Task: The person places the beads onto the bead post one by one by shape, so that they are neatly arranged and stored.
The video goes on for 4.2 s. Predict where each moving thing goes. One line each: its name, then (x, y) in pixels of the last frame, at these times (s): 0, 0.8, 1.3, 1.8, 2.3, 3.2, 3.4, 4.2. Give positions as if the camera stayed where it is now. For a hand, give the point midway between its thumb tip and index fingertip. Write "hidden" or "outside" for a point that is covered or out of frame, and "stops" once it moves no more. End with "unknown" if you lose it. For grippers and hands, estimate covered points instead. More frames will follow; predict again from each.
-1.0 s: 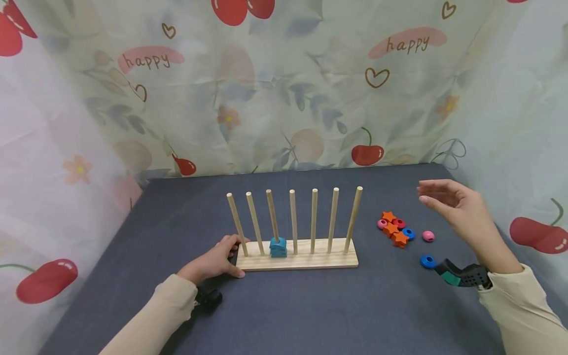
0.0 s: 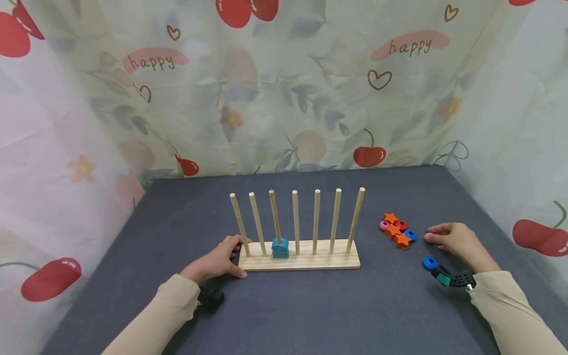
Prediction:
pink round bead: (430, 237) (396, 190) (341, 184) (311, 182) (300, 189) (295, 192) (295, 196) (297, 231)
right hand: (420, 232) (386, 188) (335, 185) (310, 184) (296, 190) (294, 193) (293, 195) (296, 228)

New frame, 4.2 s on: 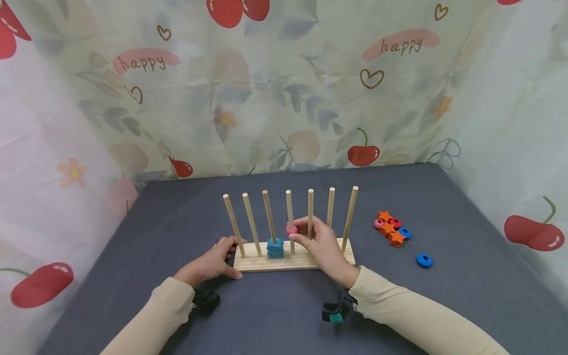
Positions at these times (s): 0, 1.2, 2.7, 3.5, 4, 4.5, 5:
pink round bead: (292, 231) (292, 250) stops
right hand: (291, 228) (292, 245) (321, 260) (374, 206) (373, 219) stops

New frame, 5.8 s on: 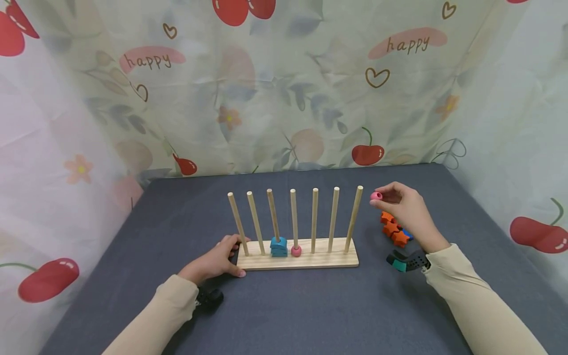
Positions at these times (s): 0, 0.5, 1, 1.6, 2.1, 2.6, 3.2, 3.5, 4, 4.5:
pink round bead: (376, 197) (370, 174) (344, 170) (308, 177) (290, 185) (292, 187) (293, 208) (295, 224) (295, 244) (295, 244)
right hand: (369, 197) (366, 173) (343, 171) (308, 179) (291, 185) (291, 189) (293, 206) (294, 221) (295, 241) (294, 243)

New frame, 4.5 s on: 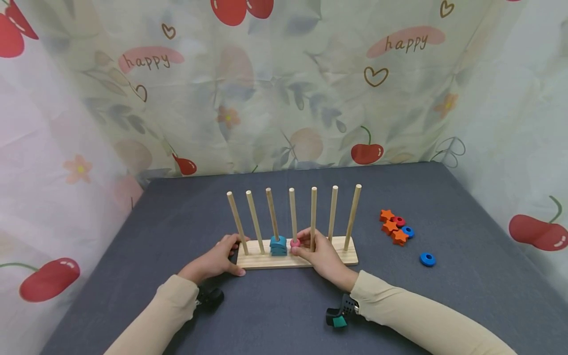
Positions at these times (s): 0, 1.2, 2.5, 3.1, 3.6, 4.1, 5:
orange star bead: (400, 237) (400, 237) (399, 236) (400, 237) (405, 226) (395, 205) (370, 169)
right hand: (294, 241) (318, 251) (397, 232) (396, 236) (397, 223) (383, 202) (368, 168)

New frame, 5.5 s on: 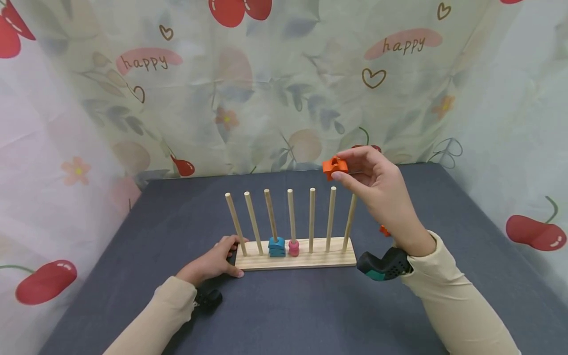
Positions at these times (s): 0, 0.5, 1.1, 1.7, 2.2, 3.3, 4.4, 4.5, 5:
orange star bead: (335, 169) (318, 175) (310, 186) (312, 198) (311, 215) (311, 246) stops
right hand: (334, 168) (316, 177) (309, 185) (311, 195) (311, 212) (310, 242) (311, 242) (312, 243) (343, 258)

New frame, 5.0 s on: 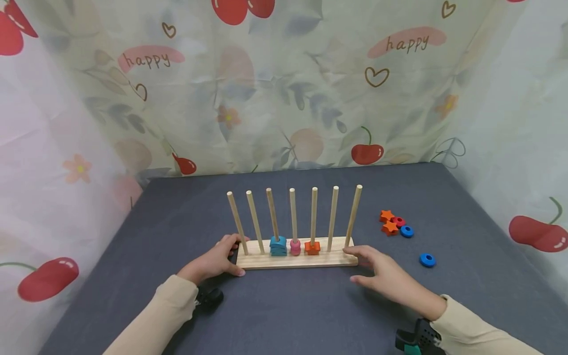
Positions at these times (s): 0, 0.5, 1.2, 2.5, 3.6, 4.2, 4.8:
orange star bead: (390, 228) (390, 228) (390, 227) (389, 201) (367, 175) (347, 177) (334, 176)
right hand: (345, 258) (384, 219) (384, 224) (382, 196) (361, 174) (344, 176) (328, 177)

